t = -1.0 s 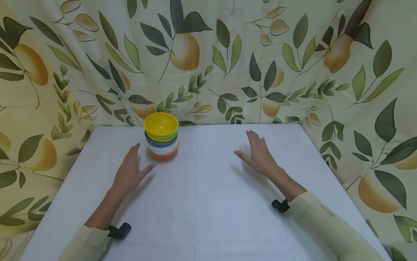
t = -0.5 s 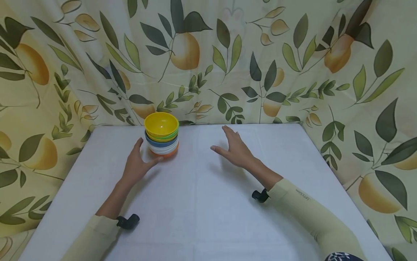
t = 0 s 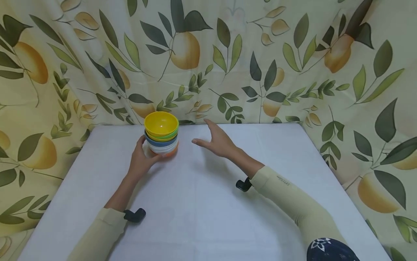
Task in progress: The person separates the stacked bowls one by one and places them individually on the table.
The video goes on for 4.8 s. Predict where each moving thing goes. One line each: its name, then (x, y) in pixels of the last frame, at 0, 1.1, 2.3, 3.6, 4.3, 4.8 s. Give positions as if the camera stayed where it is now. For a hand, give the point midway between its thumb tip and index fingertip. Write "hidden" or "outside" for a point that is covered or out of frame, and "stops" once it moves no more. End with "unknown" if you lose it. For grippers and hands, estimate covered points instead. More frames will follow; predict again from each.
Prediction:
yellow plastic bowl: (161, 125) (161, 125) (161, 125) (168, 114) (185, 115) (197, 117)
green plastic bowl: (164, 136) (164, 136) (164, 136) (164, 136) (160, 128) (162, 126)
right hand: (207, 129) (174, 121) (171, 123) (177, 113) (193, 114) (203, 116)

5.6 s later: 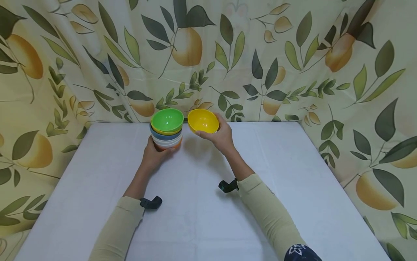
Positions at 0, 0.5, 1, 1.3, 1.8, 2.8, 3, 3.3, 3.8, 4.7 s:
yellow plastic bowl: (203, 123) (202, 125) (201, 128) (201, 129) (199, 133) (200, 137) stops
right hand: (211, 121) (210, 125) (208, 128) (208, 129) (207, 132) (209, 135) (209, 136) (209, 137) stops

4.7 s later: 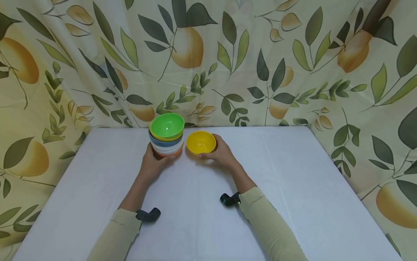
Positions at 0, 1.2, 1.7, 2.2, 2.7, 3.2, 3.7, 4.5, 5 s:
green plastic bowl: (167, 126) (167, 127) (168, 128) (167, 128) (168, 128) (167, 127) (167, 126) (182, 125) (203, 131)
yellow plastic bowl: (166, 139) (166, 140) (166, 140) (163, 140) (160, 140) (160, 139) (160, 139) (162, 132) (166, 131)
right hand: (212, 145) (213, 126) (197, 125) (185, 126) (177, 128) (177, 128) (176, 127) (193, 124) (212, 130)

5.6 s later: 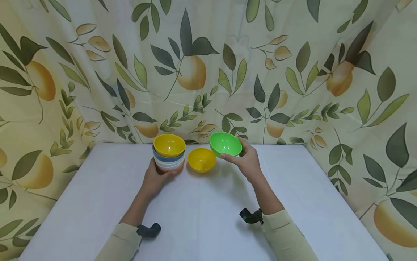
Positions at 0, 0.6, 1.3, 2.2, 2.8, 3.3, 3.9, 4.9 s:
green plastic bowl: (225, 146) (234, 150) (234, 158) (233, 160) (237, 162) stops
right hand: (234, 145) (246, 150) (243, 158) (243, 159) (243, 141) (209, 139) (180, 144) (178, 142)

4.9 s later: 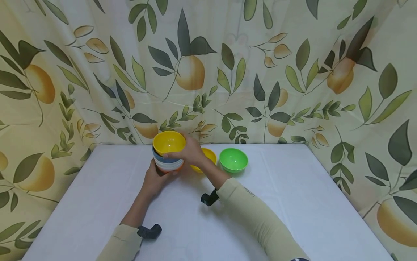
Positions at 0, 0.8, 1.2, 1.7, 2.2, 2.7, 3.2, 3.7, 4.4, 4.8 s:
yellow plastic bowl: (169, 144) (177, 144) (186, 146) (206, 147) (230, 149) (249, 146) (260, 147) (264, 154) (265, 161) (265, 161)
blue plastic bowl: (167, 159) (161, 153) (164, 151) (168, 150) stops
right hand: (178, 142) (185, 143) (195, 145) (215, 145) (237, 148) (257, 146) (267, 147) (273, 155) (275, 161) (276, 165)

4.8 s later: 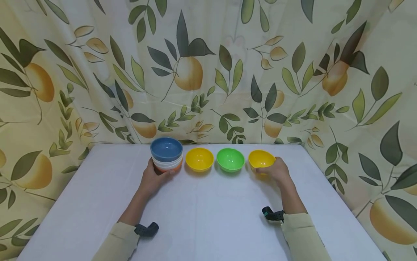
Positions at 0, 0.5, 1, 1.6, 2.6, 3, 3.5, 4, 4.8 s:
right hand: (272, 165) (272, 165) (273, 161) (250, 141) (186, 144) (179, 147) (178, 149) (178, 148) (183, 145)

